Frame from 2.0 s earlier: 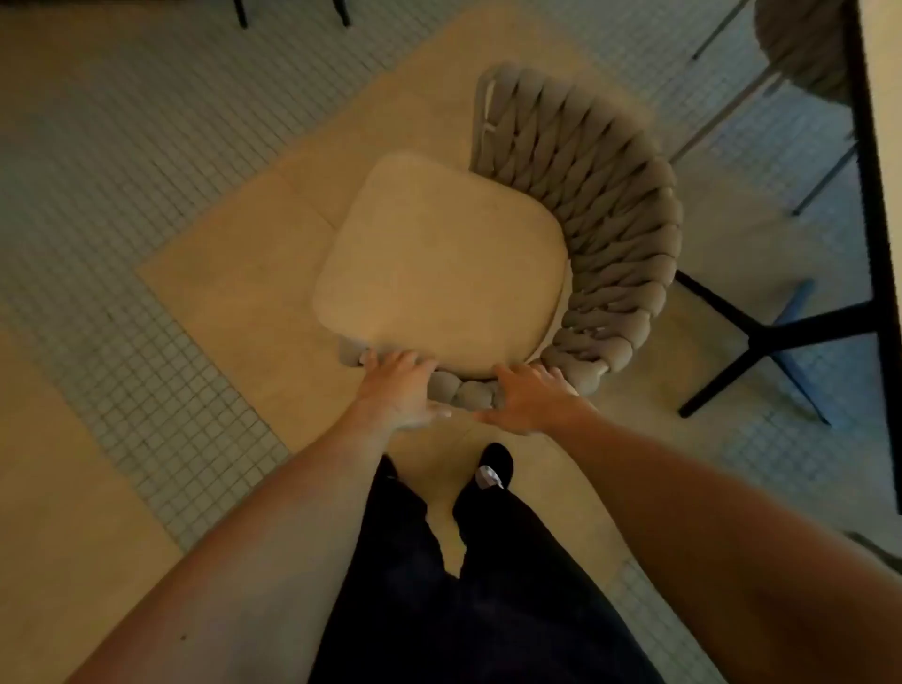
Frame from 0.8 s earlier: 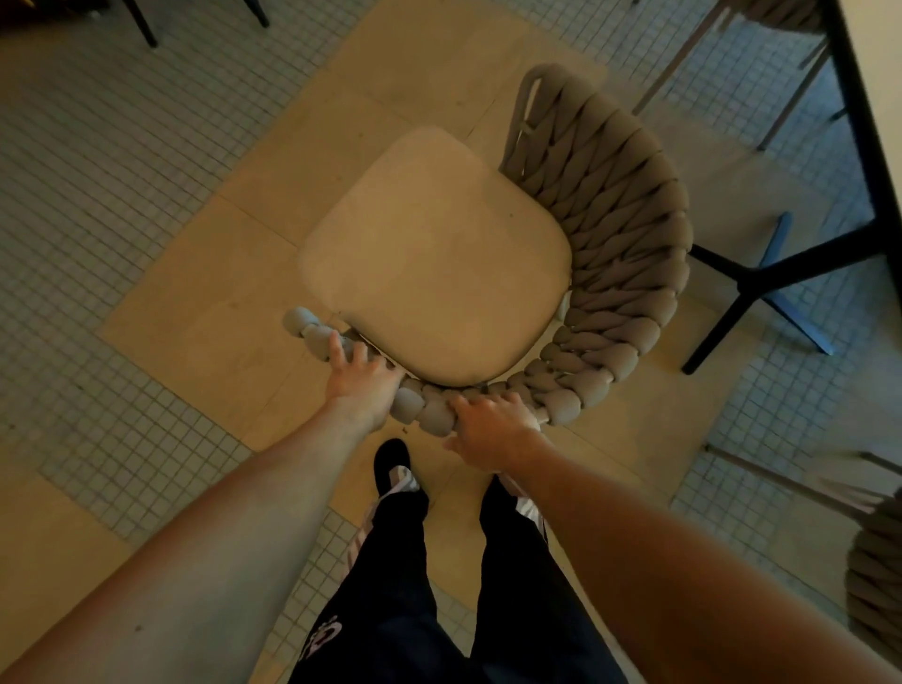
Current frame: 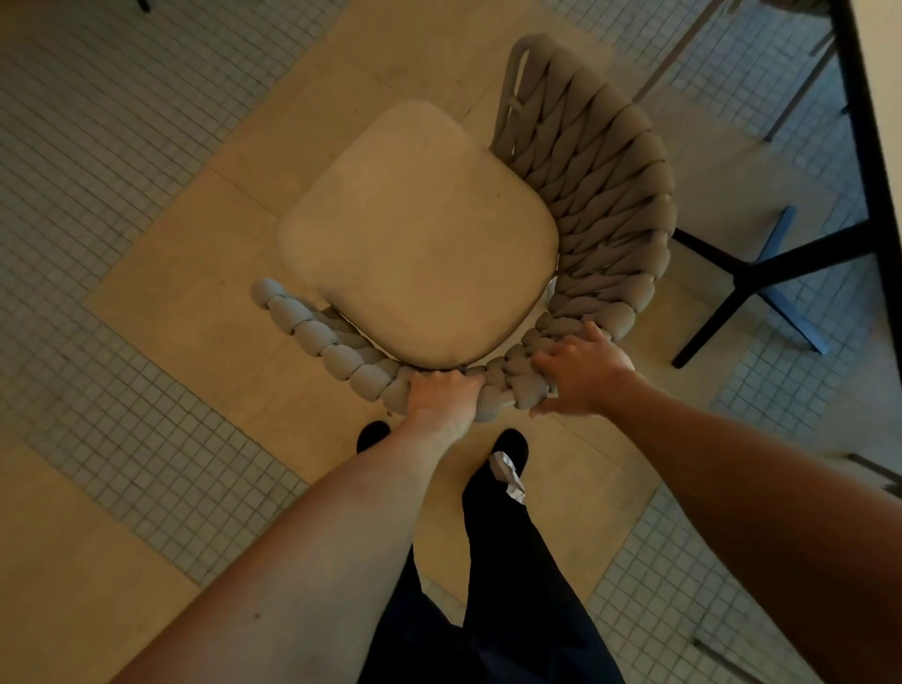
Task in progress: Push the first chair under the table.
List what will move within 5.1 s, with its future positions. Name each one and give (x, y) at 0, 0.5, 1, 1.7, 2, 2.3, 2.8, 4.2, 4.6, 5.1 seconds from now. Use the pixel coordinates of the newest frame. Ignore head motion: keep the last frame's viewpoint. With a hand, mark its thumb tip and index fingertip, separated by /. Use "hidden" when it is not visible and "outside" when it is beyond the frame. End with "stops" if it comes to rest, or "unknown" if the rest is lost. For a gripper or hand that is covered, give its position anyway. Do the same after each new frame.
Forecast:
woven-back chair with beige cushion: (468, 243) (461, 254) (461, 254) (461, 255) (461, 257) (457, 258) (444, 251) (445, 243) (455, 239) (454, 237)
left hand: (458, 408)/(474, 392) (389, 372)/(410, 374) (352, 364)/(364, 361) (468, 390)/(482, 375) (460, 384)/(477, 379) (411, 368)/(424, 371) (352, 365)/(369, 350) (383, 382)/(398, 387) (369, 378)/(385, 370) (487, 421)/(501, 378)
right hand: (526, 412)/(535, 364) (441, 412)/(473, 383) (433, 413)/(450, 376) (554, 396)/(546, 340) (538, 400)/(540, 349) (483, 414)/(502, 371) (438, 411)/(450, 376) (444, 424)/(476, 388) (436, 426)/(451, 392) (539, 413)/(535, 368)

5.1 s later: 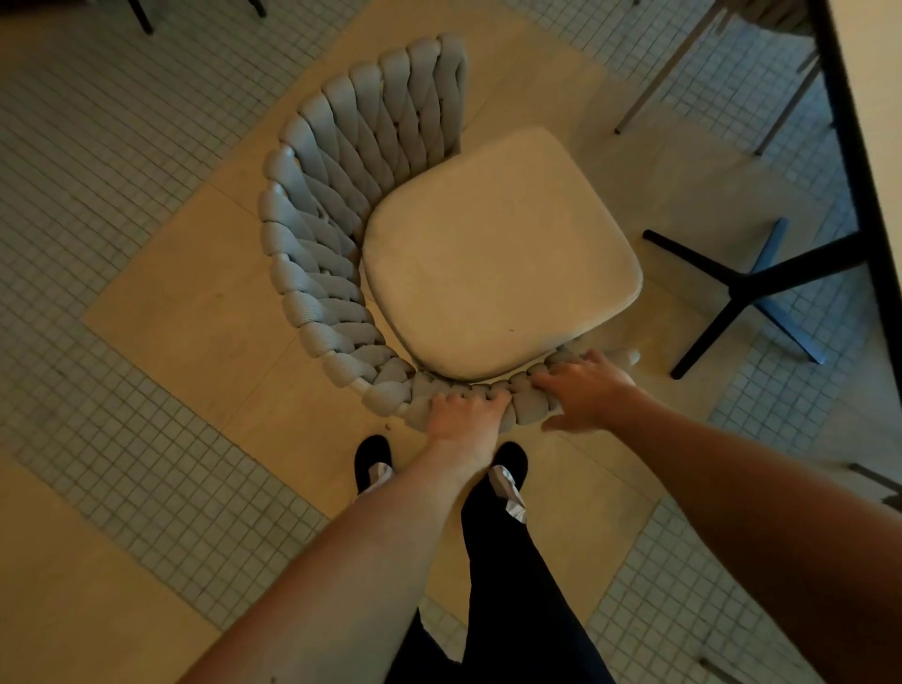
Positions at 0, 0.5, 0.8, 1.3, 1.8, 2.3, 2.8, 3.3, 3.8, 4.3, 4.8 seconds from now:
woven-back chair with beige cushion: (451, 251) (451, 254) (449, 254) (451, 252) (455, 241) (455, 241) (455, 241) (455, 241) (458, 254) (495, 249) (564, 241)
left hand: (484, 436)/(499, 392) (458, 405)/(489, 391) (402, 389)/(444, 380) (381, 407)/(404, 381) (364, 382)/(367, 337) (344, 327)/(357, 282) (312, 266)/(334, 228) (267, 232)/(324, 211) (278, 207)/(307, 210) (328, 211)/(349, 210) (422, 204)/(438, 201)
right hand: (537, 427)/(533, 381) (519, 423)/(528, 381) (463, 431)/(491, 400) (441, 424)/(468, 396) (387, 415)/(428, 377) (356, 370)/(414, 343) (323, 305)/(388, 297) (271, 260)/(342, 275) (272, 264)/(310, 279) (330, 267)/(355, 277) (433, 257)/(449, 270)

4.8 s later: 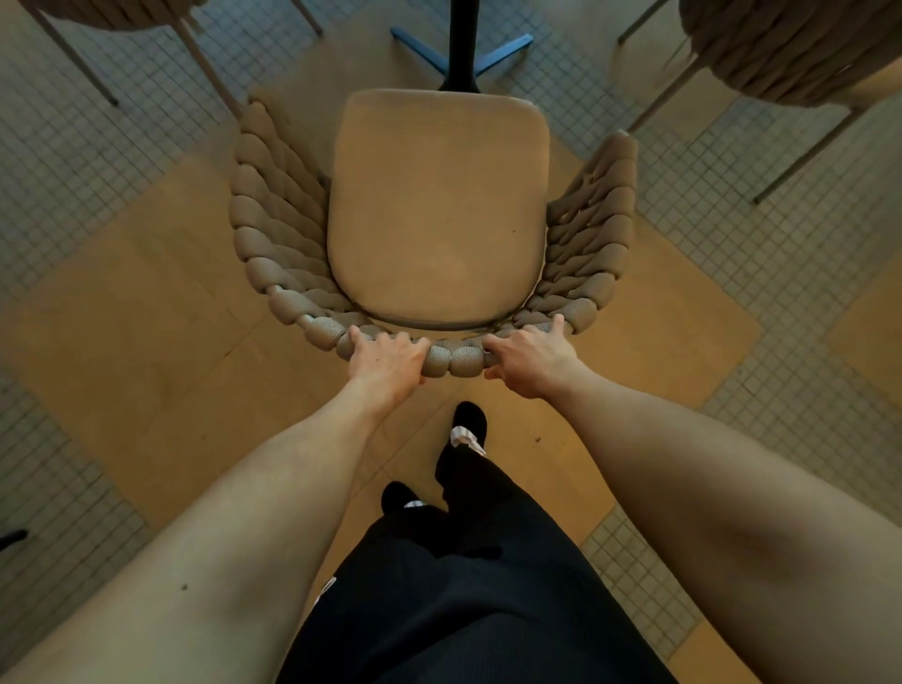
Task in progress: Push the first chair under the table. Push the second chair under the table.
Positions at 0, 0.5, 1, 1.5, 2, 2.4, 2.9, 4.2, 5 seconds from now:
woven-back chair with beige cushion: (437, 237) (452, 196) (453, 192) (465, 173) stops
woven-back chair with tied tan cushion: (113, 13) (113, 13) (113, 13) (113, 13) (113, 13) (113, 13) (113, 13) (113, 13) outside
left hand: (421, 369)/(415, 352) (442, 313)/(436, 299) (447, 308)/(440, 291) (437, 285)/(411, 261) (301, 265)/(268, 239) (158, 225)/(132, 204) (11, 163)/outside outside outside
right hand: (485, 367)/(493, 353) (504, 310)/(509, 298) (506, 306)/(513, 290) (471, 305)/(484, 263) (341, 280)/(349, 230) (210, 239)/(227, 189) (66, 168)/(94, 123) outside outside

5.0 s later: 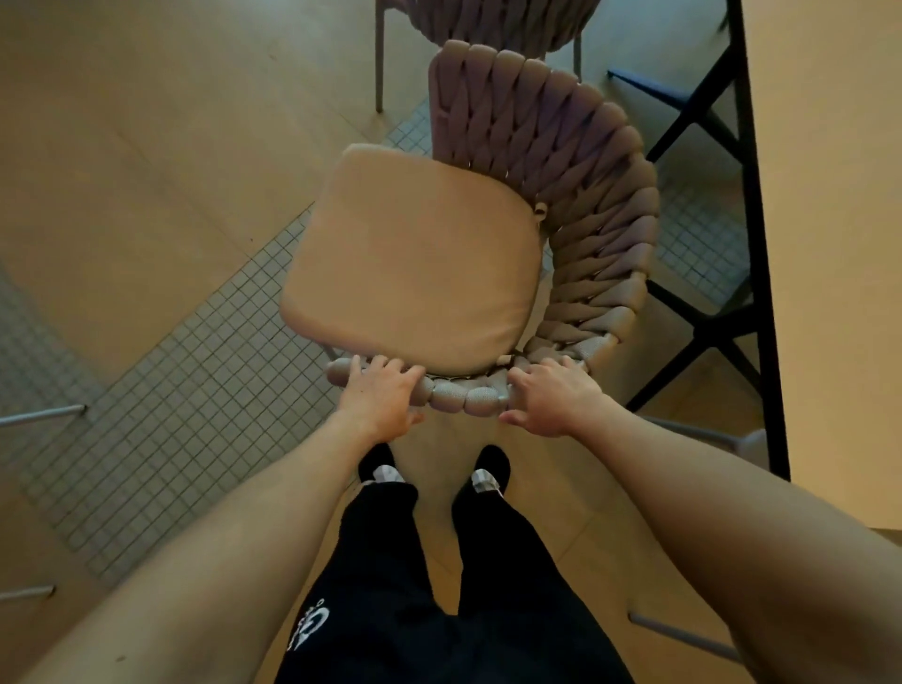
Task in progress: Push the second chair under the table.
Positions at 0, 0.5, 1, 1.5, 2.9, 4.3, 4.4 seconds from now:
woven-back chair with tied tan cushion: (465, 247) (463, 247) (455, 246) (459, 247) (439, 256) stops
left hand: (424, 410)/(420, 367) (392, 391)/(420, 376) (317, 353)/(348, 338) (440, 433)/(434, 397) (354, 392)/(378, 362) (343, 362)/(377, 352) (342, 363)/(370, 354)
right hand: (500, 414)/(516, 382) (488, 412)/(511, 383) (386, 402)/(420, 391) (477, 425)/(485, 384) (430, 408)/(437, 376) (394, 401)/(428, 376) (400, 402)/(430, 378)

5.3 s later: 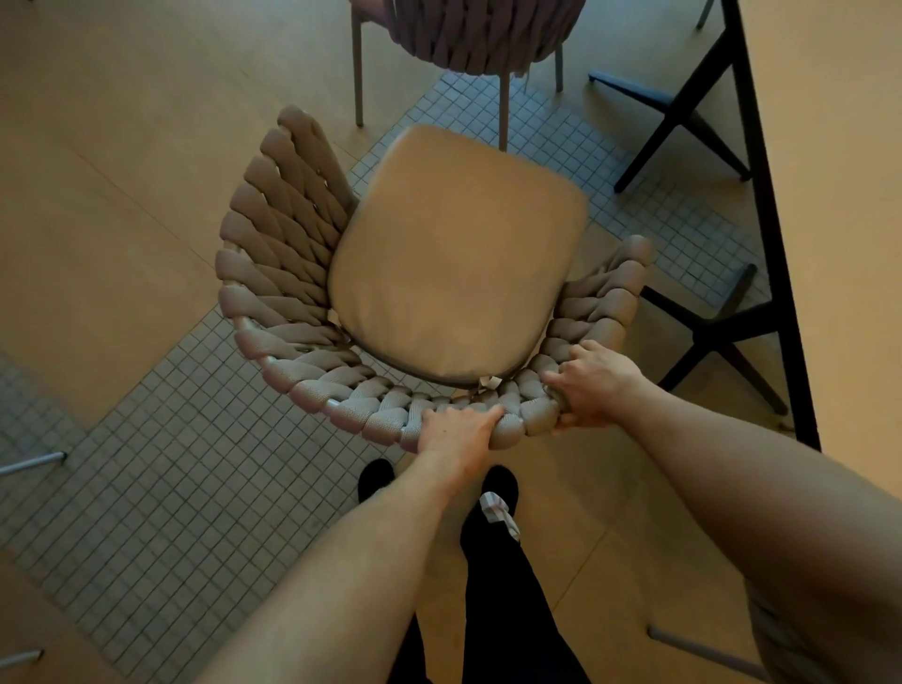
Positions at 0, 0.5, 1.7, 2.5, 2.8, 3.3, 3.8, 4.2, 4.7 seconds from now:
woven-back chair with tied tan cushion: (437, 282) (434, 276) (440, 272) (415, 294) stops
left hand: (473, 430)/(497, 408) (367, 412)/(408, 398) (448, 436)/(467, 424) (341, 444)/(365, 430) (344, 466)/(357, 433) (316, 447)/(314, 396) (178, 447)/(180, 387) (144, 413)/(152, 358) (170, 310)/(199, 264)
right hand: (544, 426)/(552, 385) (438, 453)/(467, 422) (524, 441)/(538, 399) (409, 482)/(441, 447) (412, 482)/(439, 449) (352, 473)/(381, 431) (203, 474)/(252, 399) (184, 413)/(242, 362) (188, 341)/(269, 316)

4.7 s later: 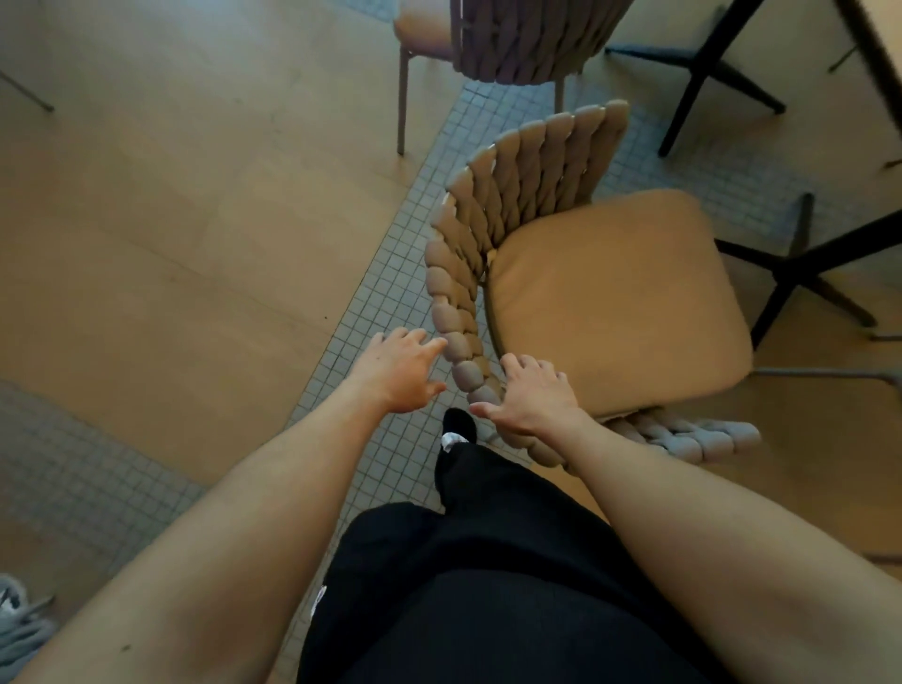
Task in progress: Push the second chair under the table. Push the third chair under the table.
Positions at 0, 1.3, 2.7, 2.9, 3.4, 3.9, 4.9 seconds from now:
woven-back chair with tied tan cushion: (585, 296) (580, 303) (680, 262) (690, 265) (690, 271) (707, 264) (707, 264)
left hand: (446, 380)/(444, 333) (421, 310)/(457, 303) (566, 230)/(572, 242) (582, 229)/(587, 241) (572, 255)/(589, 259) (575, 233)/(596, 217) (494, 28)/(498, 13)
right hand: (469, 403)/(505, 362) (442, 364)/(471, 360) (580, 315)/(591, 304) (592, 314)/(605, 304) (594, 326)/(608, 319) (582, 282)/(609, 283) (520, 61)/(548, 57)

